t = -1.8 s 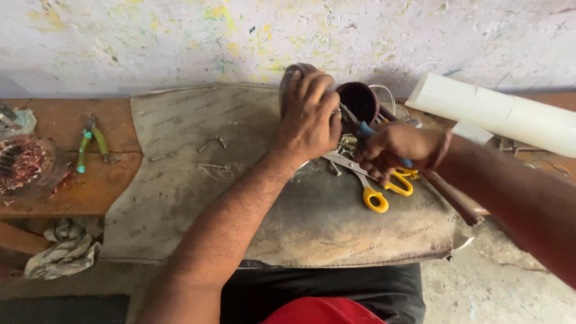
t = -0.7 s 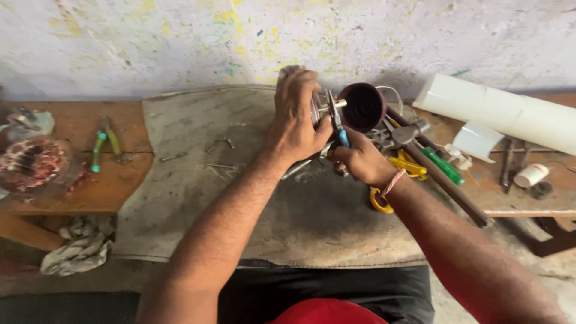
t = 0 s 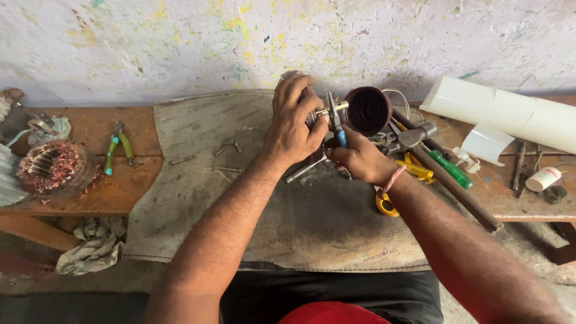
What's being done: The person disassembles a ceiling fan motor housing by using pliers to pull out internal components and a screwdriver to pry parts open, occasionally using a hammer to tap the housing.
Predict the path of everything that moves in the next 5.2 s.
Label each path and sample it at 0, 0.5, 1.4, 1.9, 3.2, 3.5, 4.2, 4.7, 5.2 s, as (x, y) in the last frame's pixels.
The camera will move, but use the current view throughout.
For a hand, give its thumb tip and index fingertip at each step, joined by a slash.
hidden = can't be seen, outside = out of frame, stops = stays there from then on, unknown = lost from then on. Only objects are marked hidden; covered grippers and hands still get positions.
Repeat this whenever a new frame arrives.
maroon ceiling fan motor housing: (296, 104) (295, 106) (304, 103) (307, 100) (318, 104) (321, 104) (277, 123) (289, 128) (289, 131)
blue-handled long-nose pliers: (339, 132) (338, 134) (347, 135) (357, 134) (358, 145) (358, 142) (360, 176) (361, 178) (346, 193)
left hand: (324, 117)/(319, 107) (323, 117)/(318, 111) (336, 117)/(330, 109) (339, 115)/(336, 106) (332, 126)/(326, 76) (333, 118)/(305, 76) (268, 100)/(238, 92) (269, 131)/(246, 125) (290, 121)/(258, 89)
right hand: (331, 154)/(327, 142) (332, 151)/(329, 135) (338, 157)/(329, 139) (350, 159)/(346, 155) (355, 173)/(351, 170) (354, 167)/(353, 160) (344, 189)/(338, 182) (346, 188)/(339, 180) (338, 208)/(337, 191)

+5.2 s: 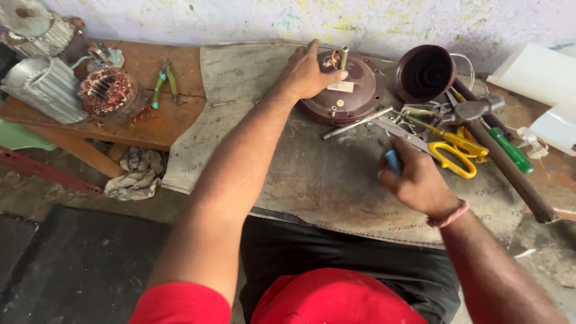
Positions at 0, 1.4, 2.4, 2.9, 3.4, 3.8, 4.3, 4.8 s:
maroon ceiling fan motor housing: (341, 88) (342, 83) (341, 91) (344, 89) (342, 87) (341, 85) (333, 76) (333, 76)
blue-handled long-nose pliers: (392, 160) (373, 168) (373, 168) (373, 168) (373, 168) (373, 168) (373, 168) (391, 188)
yellow-handled screwdriver: (444, 134) (408, 139) (390, 136) (389, 135) (397, 130) (409, 122) (438, 116) (438, 116)
left hand: (345, 77)/(315, 38) (350, 61)/(321, 57) (350, 71)/(322, 48) (348, 74)/(322, 49) (347, 71)/(319, 49) (350, 68)/(309, 48) (389, 121)/(406, 115) (393, 121)/(401, 117)
right hand: (382, 172)/(384, 155) (426, 157)/(430, 144) (406, 171)/(394, 146) (404, 179)/(395, 158) (405, 158)/(420, 165) (422, 141)/(431, 146) (422, 158)/(433, 146) (401, 208)/(416, 181)

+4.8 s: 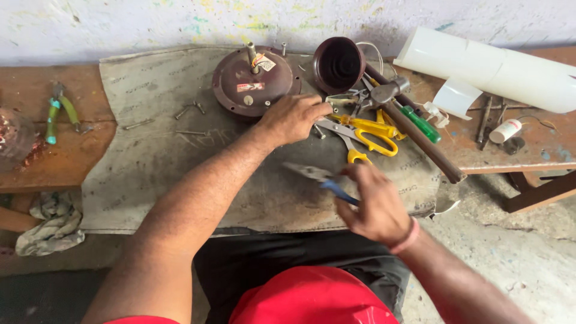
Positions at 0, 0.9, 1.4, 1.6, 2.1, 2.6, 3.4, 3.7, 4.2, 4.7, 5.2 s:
blue-handled long-nose pliers: (329, 182) (505, 145) (390, 136) (475, 142) (411, 135) (380, 131) (435, 131) (371, 146) (320, 96) (314, 96) (310, 97)
yellow-handled screwdriver: (355, 122) (355, 122) (355, 122) (355, 122) (355, 122) (355, 122) (340, 89) (324, 36) stops
maroon fan canopy cup: (339, 65) (339, 65) (339, 65) (339, 65) (339, 65) (339, 65) (339, 65) (340, 45) (327, 51) stops
left hand: (319, 117)/(326, 111) (310, 111)/(327, 104) (310, 112)/(324, 105) (307, 112)/(322, 105) (304, 110)/(320, 102) (300, 111)/(316, 102) (251, 63)/(223, 52) (254, 78)/(219, 54) (254, 80)/(225, 57) (256, 82)/(227, 58) (260, 78)/(228, 58)
right hand: (343, 199)/(350, 171) (474, 142)/(502, 132) (374, 155)/(415, 127) (391, 149)/(412, 130) (389, 145)/(404, 135) (368, 151)/(386, 123) (403, 142)/(412, 125) (362, 153)/(379, 132) (334, 110)/(337, 93) (326, 113)/(332, 101) (320, 115)/(324, 102)

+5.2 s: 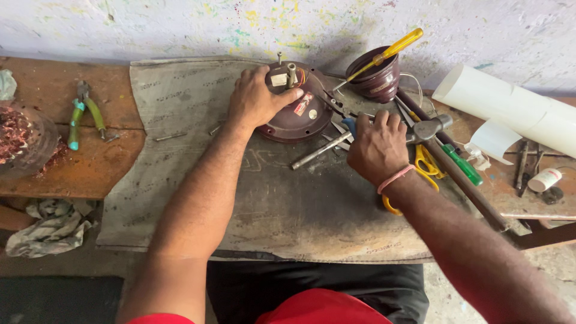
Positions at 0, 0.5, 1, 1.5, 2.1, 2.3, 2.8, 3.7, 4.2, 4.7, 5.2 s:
blue-handled long-nose pliers: (350, 121) (349, 128) (384, 128) (403, 148) stops
maroon fan canopy cup: (374, 76) (374, 76) (374, 76) (385, 80) stops
left hand: (300, 96)/(265, 69) (303, 95)/(285, 77) (310, 90)/(286, 49) (338, 112)/(333, 106) (332, 107)/(352, 92) (348, 111)/(343, 93) (344, 110)/(362, 94) (340, 107)/(356, 90) (346, 107)/(359, 95) (345, 109)/(338, 99) (349, 110)/(345, 90)
right hand: (360, 142)/(365, 128) (363, 152)/(360, 130) (383, 145)/(386, 125) (397, 161)/(405, 153) stops

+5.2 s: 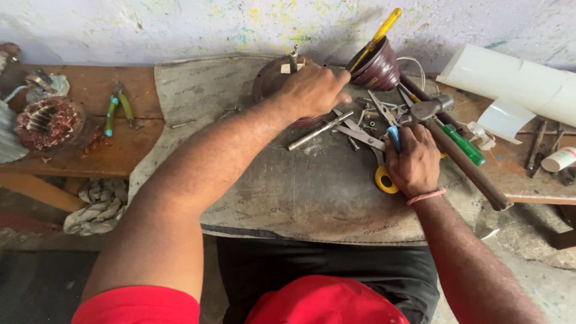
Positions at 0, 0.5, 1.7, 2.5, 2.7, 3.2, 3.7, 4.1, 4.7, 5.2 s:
left hand: (346, 97)/(342, 79) (342, 95)/(355, 75) (334, 92)/(352, 73) (332, 99)/(350, 85) (335, 96)/(342, 85) (335, 96)/(342, 81) (343, 94)/(343, 77) (342, 93)/(345, 75) (339, 98)/(345, 74) (341, 100)/(339, 89)

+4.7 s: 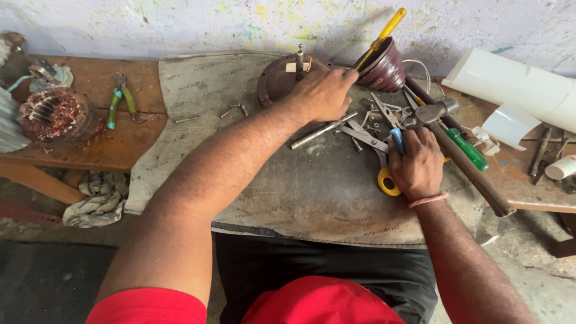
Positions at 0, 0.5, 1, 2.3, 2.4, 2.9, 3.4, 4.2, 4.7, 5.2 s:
left hand: (342, 99)/(348, 75) (344, 102)/(342, 90) (349, 97)/(337, 82) (348, 92)/(346, 82) (348, 95)/(348, 81) (344, 97)/(348, 79) (347, 94)/(350, 76) (349, 91)/(349, 79) (350, 92)/(346, 83) (352, 97)/(344, 93)

